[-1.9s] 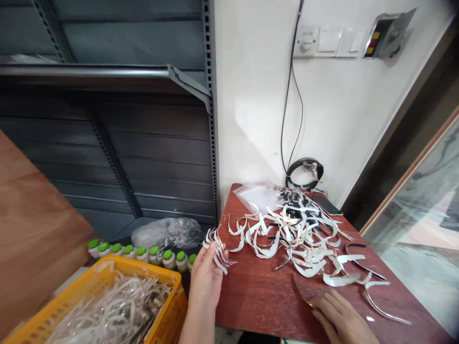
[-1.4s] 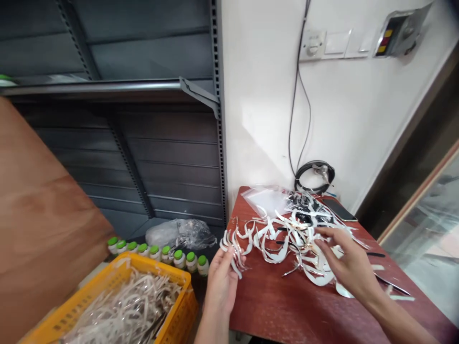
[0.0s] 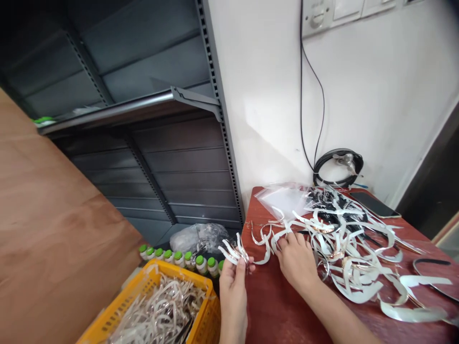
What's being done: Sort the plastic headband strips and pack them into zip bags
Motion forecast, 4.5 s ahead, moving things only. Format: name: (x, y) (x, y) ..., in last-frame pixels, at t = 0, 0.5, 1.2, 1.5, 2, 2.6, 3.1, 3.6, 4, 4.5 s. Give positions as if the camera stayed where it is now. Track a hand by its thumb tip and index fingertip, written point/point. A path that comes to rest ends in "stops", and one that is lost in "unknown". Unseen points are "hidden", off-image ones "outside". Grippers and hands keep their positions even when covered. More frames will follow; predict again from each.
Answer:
bunch of white headband strips: (235, 252) (235, 253) (250, 254) (253, 251) (228, 250) (219, 254) (233, 252) (228, 253) (228, 253) (223, 256)
thin white headband strip: hidden hidden hidden hidden hidden (269, 240) (267, 265) (276, 268) stops
white headband strip: (281, 236) (292, 223) (263, 254) (262, 248) hidden hidden hidden hidden hidden hidden
white headband strip: hidden hidden hidden hidden hidden hidden hidden (275, 234) (270, 231) (263, 241)
left hand: (244, 258)/(243, 251) (244, 259)/(245, 254) (256, 267)/(257, 252) (262, 267)/(263, 250) (237, 260)/(238, 253) (225, 260)/(226, 252) (241, 261)/(242, 252) (236, 261)/(238, 253) (237, 259)/(238, 250) (231, 262)/(234, 255)
right hand: (280, 248)/(280, 247) (300, 224)/(301, 228) (268, 254)/(268, 259) (268, 253)/(266, 257) (263, 261)/(254, 256) (274, 247)/(273, 250) (267, 254)/(269, 264) (276, 252)/(277, 259) (272, 250)/(264, 241) (273, 250)/(273, 256)

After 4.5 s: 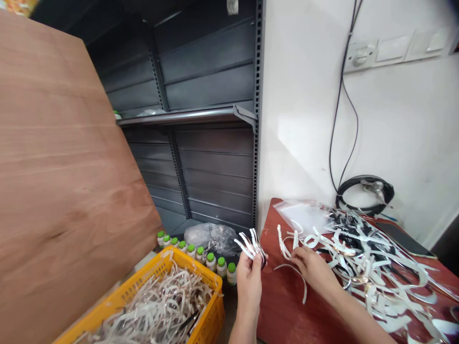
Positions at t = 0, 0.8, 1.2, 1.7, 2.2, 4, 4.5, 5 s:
bunch of white headband strips: (252, 247) (266, 257) (274, 309) outside hidden hidden hidden (355, 315)
clear zip bag: hidden hidden hidden hidden hidden (311, 209) (311, 207) (283, 243)
white headband strip: (285, 246) (274, 254) (283, 301) hidden hidden hidden hidden hidden
left hand: (260, 253)/(260, 249) (274, 269)/(276, 253) (286, 332)/(278, 299) outside unknown
right hand: (294, 256)/(293, 261) (289, 263)/(286, 273) (301, 312)/(297, 295) outside unknown

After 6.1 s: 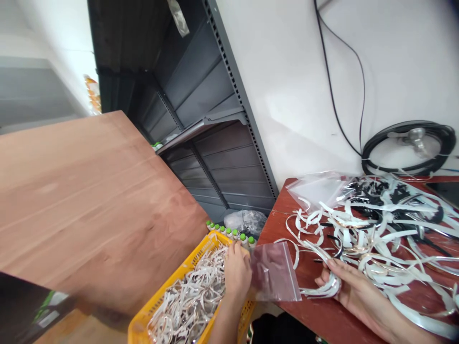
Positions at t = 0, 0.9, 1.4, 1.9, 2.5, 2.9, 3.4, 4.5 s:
bunch of white headband strips: (326, 277) (332, 279) (335, 280) (330, 278) (330, 273) (326, 269) (330, 269) (321, 261)
clear zip bag: (275, 271) (268, 265) (269, 262) (265, 259) (272, 263) (273, 266) hidden (291, 283)
left hand: (248, 257)/(250, 250) (283, 292)/(282, 278) (288, 280)/(282, 274) (271, 274)/(277, 272) (300, 283)/(299, 283) (299, 284)/(300, 286) unknown

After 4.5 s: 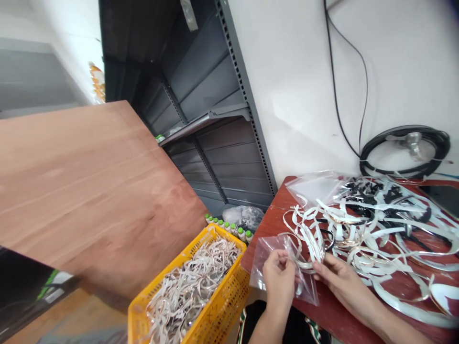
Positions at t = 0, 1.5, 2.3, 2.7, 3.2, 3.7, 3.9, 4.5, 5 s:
bunch of white headband strips: (312, 250) (305, 256) (308, 256) (305, 254) (303, 251) (303, 257) (305, 259) (303, 263) (305, 268)
clear zip bag: (283, 269) (270, 251) (283, 237) (285, 238) (283, 238) (286, 249) (289, 252) (290, 258) (289, 259)
left hand: (294, 258)/(291, 257) (296, 264)/(290, 251) (299, 270)/(303, 264) (303, 273)/(306, 264) (304, 275)/(310, 262) (300, 262)/(305, 259) (299, 263)/(304, 258) stops
right hand: (314, 265)/(310, 269) (304, 276)/(309, 280) (303, 282)/(308, 296) (307, 279)/(307, 288) (306, 276)/(308, 286) (308, 278)/(310, 279) (310, 281)/(305, 274) (310, 278)/(316, 295) (312, 281)/(318, 296)

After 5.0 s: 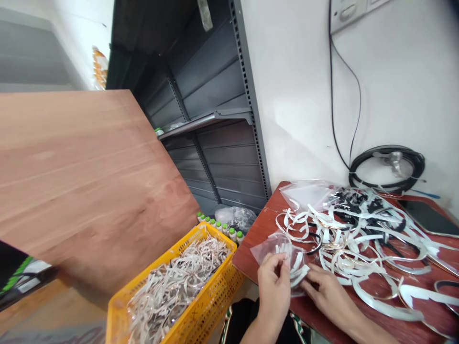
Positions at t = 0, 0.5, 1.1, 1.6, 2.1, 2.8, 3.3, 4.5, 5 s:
bunch of white headband strips: (294, 267) (248, 276) (198, 316) (234, 310) (251, 288) (253, 287) (252, 292) hidden hidden
clear zip bag: (280, 257) (249, 278) (204, 306) (243, 285) (254, 280) (255, 278) (260, 283) outside hidden
left hand: (286, 261)/(290, 257) (235, 278)/(238, 265) (182, 285)/(185, 267) (235, 262)/(234, 264) (254, 249)/(252, 252) (254, 245)/(253, 248) (257, 250)/(261, 251) outside outside
right hand: (299, 279)/(304, 293) (260, 271)/(259, 265) (210, 272)/(211, 268) (249, 248)/(253, 245) (266, 265)/(259, 259) (267, 259)/(260, 244) (267, 256)/(274, 236) unknown

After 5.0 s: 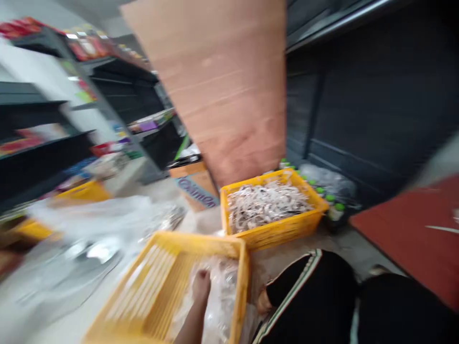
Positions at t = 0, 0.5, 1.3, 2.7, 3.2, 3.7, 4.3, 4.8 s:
left hand: (210, 261)/(207, 262) (318, 213)/(312, 209) outside outside outside outside outside outside

